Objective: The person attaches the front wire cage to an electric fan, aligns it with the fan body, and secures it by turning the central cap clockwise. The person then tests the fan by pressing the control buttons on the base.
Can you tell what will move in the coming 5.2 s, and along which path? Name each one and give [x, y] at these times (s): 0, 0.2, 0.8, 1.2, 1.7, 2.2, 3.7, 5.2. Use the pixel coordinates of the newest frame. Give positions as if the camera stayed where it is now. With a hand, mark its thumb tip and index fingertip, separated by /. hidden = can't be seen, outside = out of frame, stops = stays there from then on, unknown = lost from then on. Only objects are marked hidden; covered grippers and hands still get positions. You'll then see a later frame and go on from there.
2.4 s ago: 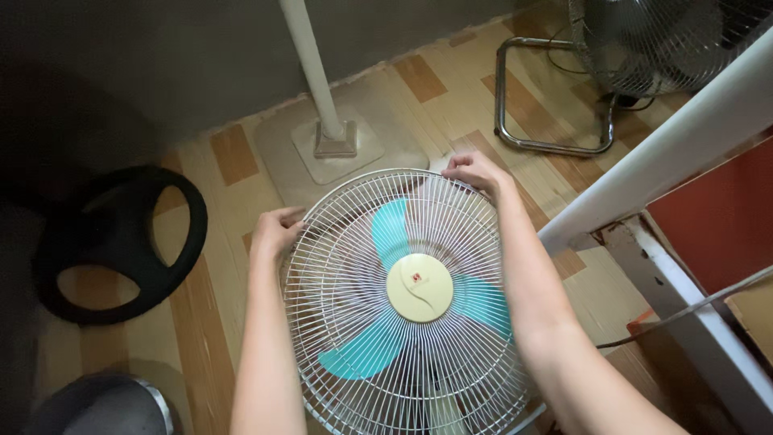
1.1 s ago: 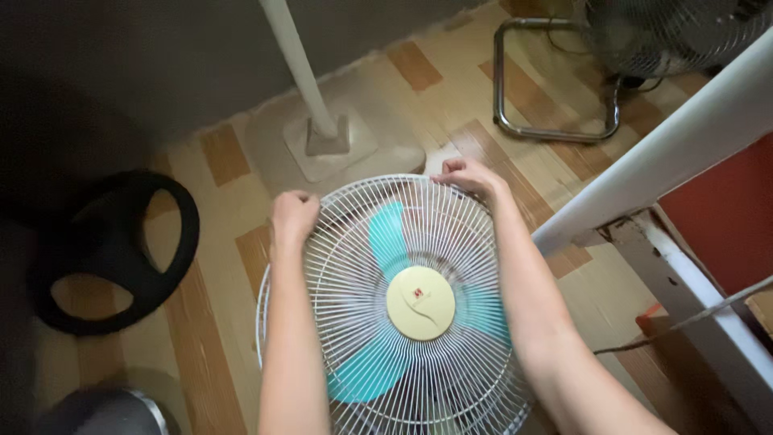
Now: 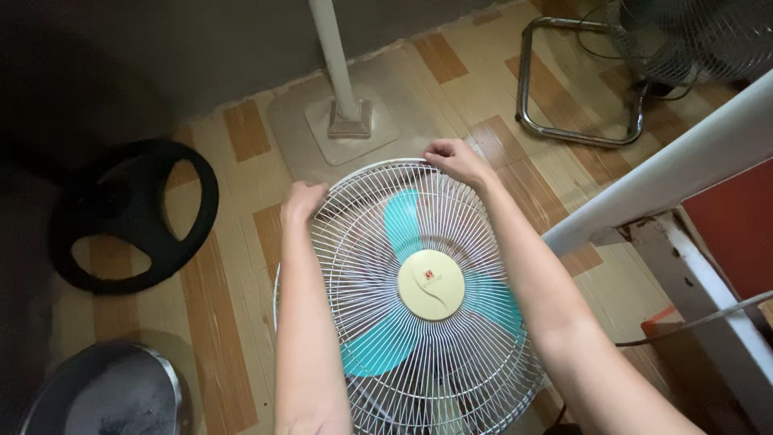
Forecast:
left hand: [328, 189]/[326, 193] [329, 187]/[322, 189] [327, 190]/[321, 192] [329, 187]/[323, 190] [334, 190]/[328, 192] [340, 194]/[330, 195] [288, 254]/[284, 246] [342, 305]/[298, 280]
right hand: [426, 158]/[424, 160] [424, 158]/[421, 159] [417, 161]/[414, 162] [415, 160]/[419, 166] [415, 163]/[423, 169] [421, 163]/[418, 163] [335, 184]/[341, 182] [332, 198]/[332, 193]

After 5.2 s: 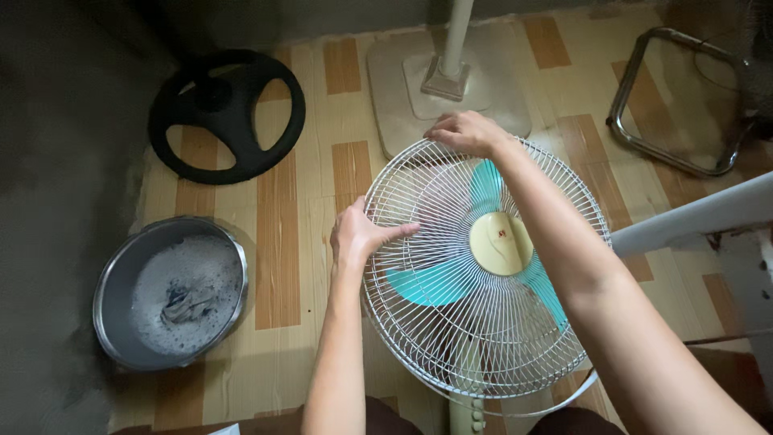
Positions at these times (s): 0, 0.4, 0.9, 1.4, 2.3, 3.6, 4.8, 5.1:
white wire front fan cage with cream cap: [496, 248] [500, 247] [500, 246] [499, 246] [504, 249] [501, 250] [506, 244] [512, 237]
left hand: [416, 233]/[376, 204] [418, 230]/[376, 201] [369, 231]/[361, 220] [362, 238]/[370, 239] [368, 248]/[376, 247] [369, 262]/[380, 262] [373, 262]/[379, 257] [369, 261]/[374, 254]
right hand: [429, 137]/[424, 135] [378, 181]/[383, 166] [378, 184]/[383, 179] [379, 189]/[381, 182] [381, 191]/[381, 188] [383, 192]/[380, 186] [368, 228]/[366, 222] [364, 260]/[364, 231]

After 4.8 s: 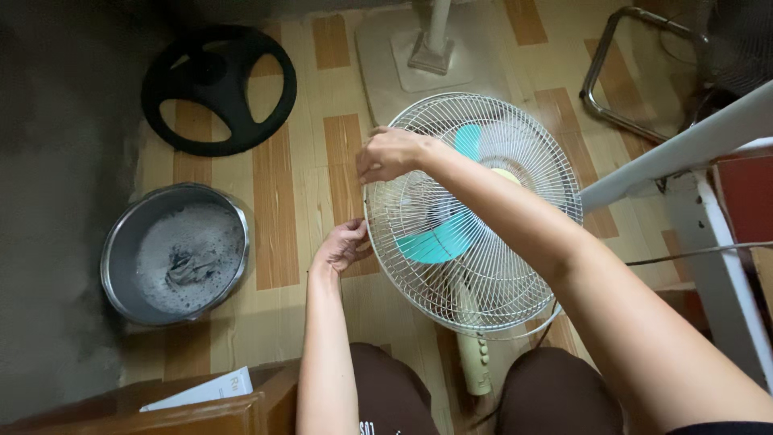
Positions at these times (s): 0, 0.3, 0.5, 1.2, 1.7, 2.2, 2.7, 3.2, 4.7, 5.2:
white wire front fan cage with cream cap: [486, 202] [491, 195] [492, 196] [490, 197] [490, 198] [488, 198] [495, 204] [492, 212] [484, 210] [463, 177]
electric fan body with teal blades: [467, 228] [470, 224] [471, 224] [467, 226] [469, 227] [467, 227] [474, 235] [472, 246] [468, 248] [452, 217]
left hand: [367, 224]/[372, 221] [363, 223]/[367, 218] [362, 228]/[365, 219] [363, 240]/[364, 232] [371, 253]/[371, 245] [372, 249]/[372, 242] [372, 243]/[372, 240] [371, 237]/[373, 232] [349, 224]/[355, 221] [341, 223]/[346, 217]
right hand: [364, 186]/[362, 183] [362, 213]/[361, 189] [363, 210]/[365, 188] [367, 211]/[363, 195] [363, 212]/[358, 193] [363, 213]/[358, 195] [375, 221]/[363, 192] [451, 295]/[458, 250] [470, 285]/[473, 259] [507, 316]/[512, 305]

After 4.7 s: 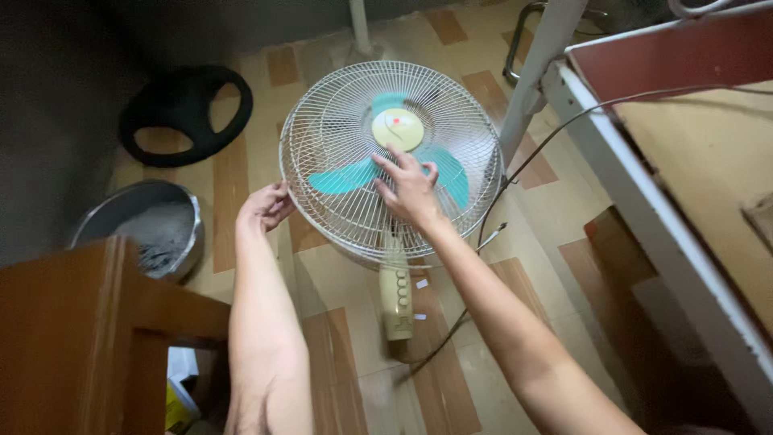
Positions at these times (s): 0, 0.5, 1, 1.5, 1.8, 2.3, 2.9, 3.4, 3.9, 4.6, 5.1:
left hand: [286, 180]/[295, 181] [282, 184]/[288, 181] [284, 183]/[290, 180] [285, 183]/[292, 178] [288, 183]/[294, 178] [285, 184]/[293, 180] [285, 192]/[291, 188] [288, 191]/[294, 186] [288, 191]/[293, 186] [288, 199]/[295, 194] [292, 202]/[297, 192]
right hand: [377, 185]/[373, 157] [416, 210]/[412, 189] [395, 272]/[403, 278] [415, 266]/[415, 260] [425, 261]/[429, 261] [418, 263]/[439, 247] [427, 251]/[447, 243] [425, 244]/[442, 245] [428, 245]/[433, 248] [432, 256]/[455, 239] [426, 252]/[455, 232]

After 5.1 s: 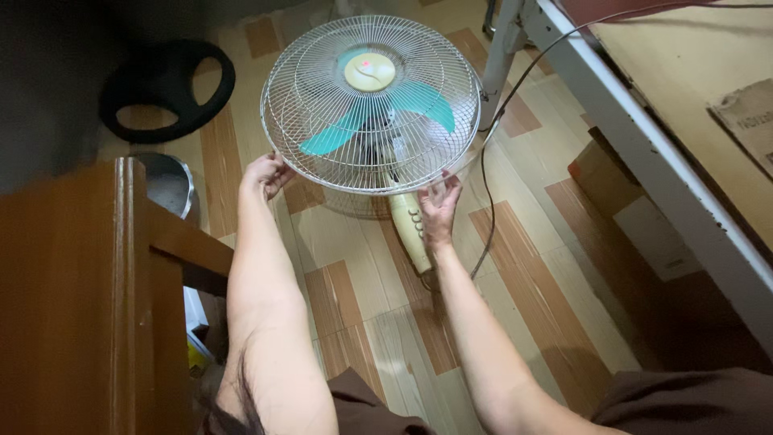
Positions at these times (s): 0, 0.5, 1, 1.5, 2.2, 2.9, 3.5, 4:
white wire front fan cage with cream cap: [370, 80] [378, 84] [371, 81] [366, 85] [367, 85] [365, 84] [375, 89] [389, 89]
left hand: [285, 160]/[289, 151] [283, 152]/[289, 152] [284, 160]/[290, 159] [286, 167]/[292, 167] [291, 163]/[294, 161] [290, 166]/[294, 163] [289, 162]/[289, 163] [316, 168]/[315, 177]
right hand: [421, 189]/[448, 169] [440, 182]/[460, 173] [392, 198]/[448, 162] [411, 194]/[417, 194] [389, 199]/[398, 197] [396, 187]/[402, 192] [401, 189]/[404, 196] [406, 194]/[408, 200]

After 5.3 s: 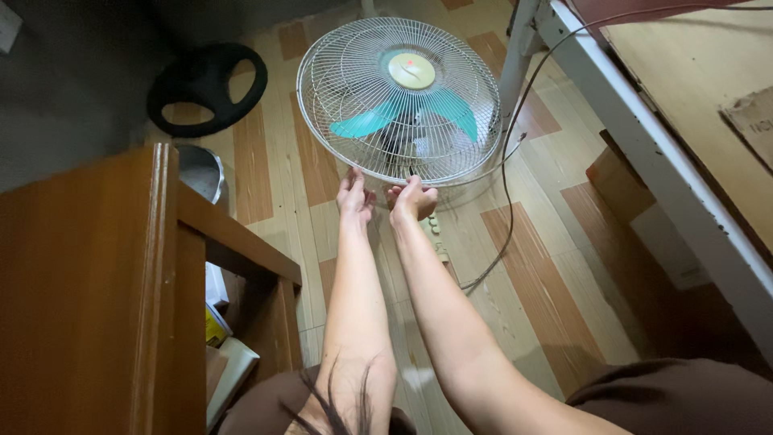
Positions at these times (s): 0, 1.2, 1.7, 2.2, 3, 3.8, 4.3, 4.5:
white wire front fan cage with cream cap: [409, 77] [412, 81] [411, 80] [411, 79] [394, 80] [358, 76] [366, 77] [372, 78]
electric fan body with teal blades: [401, 123] [403, 125] [402, 124] [402, 123] [397, 123] [384, 119] stops
left hand: [358, 168]/[356, 165] [355, 155]/[346, 162] [349, 161]/[348, 168] [349, 159]/[351, 168] [333, 169]/[334, 178] [327, 180]/[332, 188] stops
right hand: [412, 177]/[413, 185] [411, 179]/[413, 185] [406, 183]/[409, 190] [411, 179]/[407, 192] [448, 182]/[456, 184] [457, 111]/[469, 112] [466, 104]/[469, 120] [466, 114]/[471, 129]

